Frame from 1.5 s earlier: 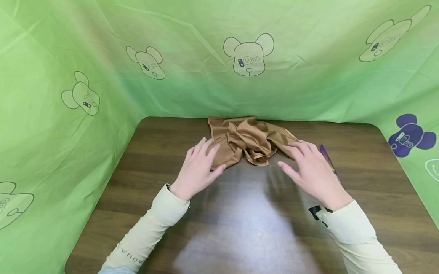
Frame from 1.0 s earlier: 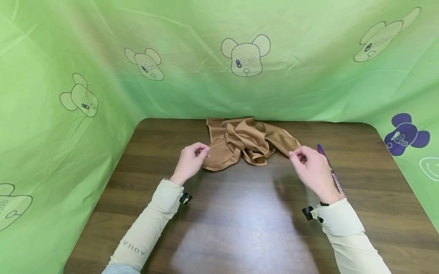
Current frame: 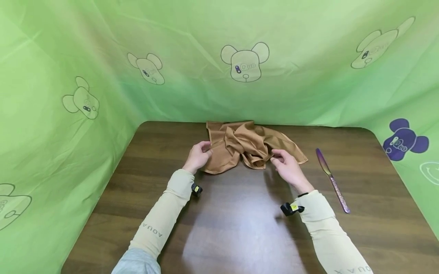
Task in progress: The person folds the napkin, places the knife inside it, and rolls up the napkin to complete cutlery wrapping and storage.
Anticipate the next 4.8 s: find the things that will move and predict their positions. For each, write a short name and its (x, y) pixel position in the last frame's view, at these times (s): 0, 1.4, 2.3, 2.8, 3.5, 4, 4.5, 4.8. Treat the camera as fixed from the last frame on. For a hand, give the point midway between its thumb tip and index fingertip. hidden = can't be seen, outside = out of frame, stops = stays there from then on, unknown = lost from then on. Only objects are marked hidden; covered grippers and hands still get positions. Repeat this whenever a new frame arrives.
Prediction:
brown satin napkin: (248, 146) (249, 154) (247, 164) (248, 166) (245, 174) (243, 177) (241, 182) (241, 183)
left hand: (216, 147) (203, 155) (215, 174) (214, 160) (208, 164) (204, 162) (201, 160) (197, 147)
right hand: (278, 155) (296, 152) (289, 166) (292, 160) (299, 169) (304, 165) (310, 169) (314, 155)

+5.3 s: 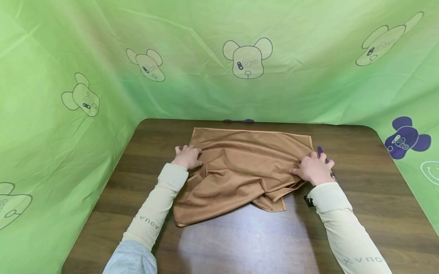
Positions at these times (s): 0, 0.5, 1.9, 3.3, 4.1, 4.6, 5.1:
brown satin napkin: (246, 170) (245, 172) (246, 174) (248, 178) (249, 178) (249, 177) (251, 184)
left hand: (206, 158) (205, 158) (201, 180) (204, 189) (206, 222) (207, 236) (194, 234)
right hand: (301, 165) (303, 161) (304, 179) (305, 193) (289, 220) (298, 218) (324, 224)

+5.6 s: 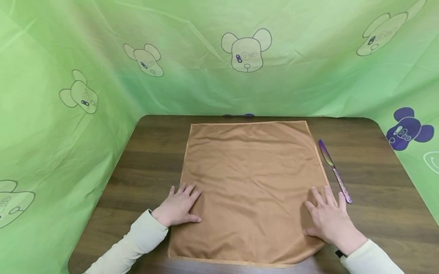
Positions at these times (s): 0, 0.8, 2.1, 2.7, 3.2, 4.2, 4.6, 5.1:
right hand: (310, 220) (326, 231) (311, 199) stops

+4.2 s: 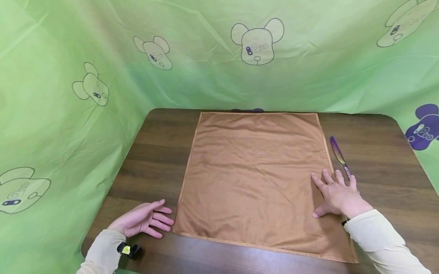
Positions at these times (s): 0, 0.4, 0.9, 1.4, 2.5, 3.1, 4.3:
left hand: (171, 211) (180, 219) (182, 222) (184, 216) (182, 219) (180, 217) (179, 217)

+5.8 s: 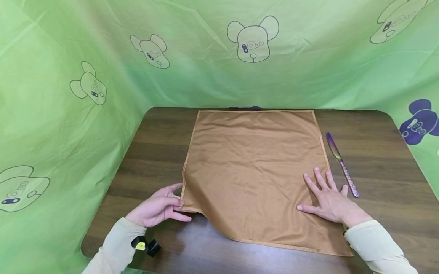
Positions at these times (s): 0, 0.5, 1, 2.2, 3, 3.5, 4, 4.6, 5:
brown satin napkin: (259, 176) (260, 175) (263, 173) (267, 171) (273, 170) (276, 169) (278, 168) stops
left hand: (187, 195) (201, 192) (208, 183) (221, 170) (236, 156) (244, 147) (254, 142) (261, 139) (268, 137)

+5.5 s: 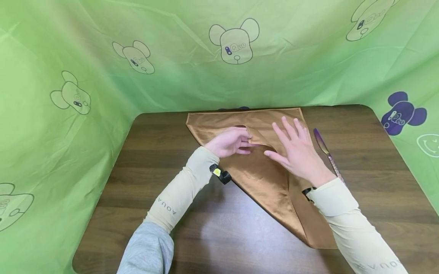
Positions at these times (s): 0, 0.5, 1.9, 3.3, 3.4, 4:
left hand: (257, 138) (259, 137) (227, 153) unknown
right hand: (276, 137) (261, 135) (267, 124) (280, 120) (281, 120) (285, 117)

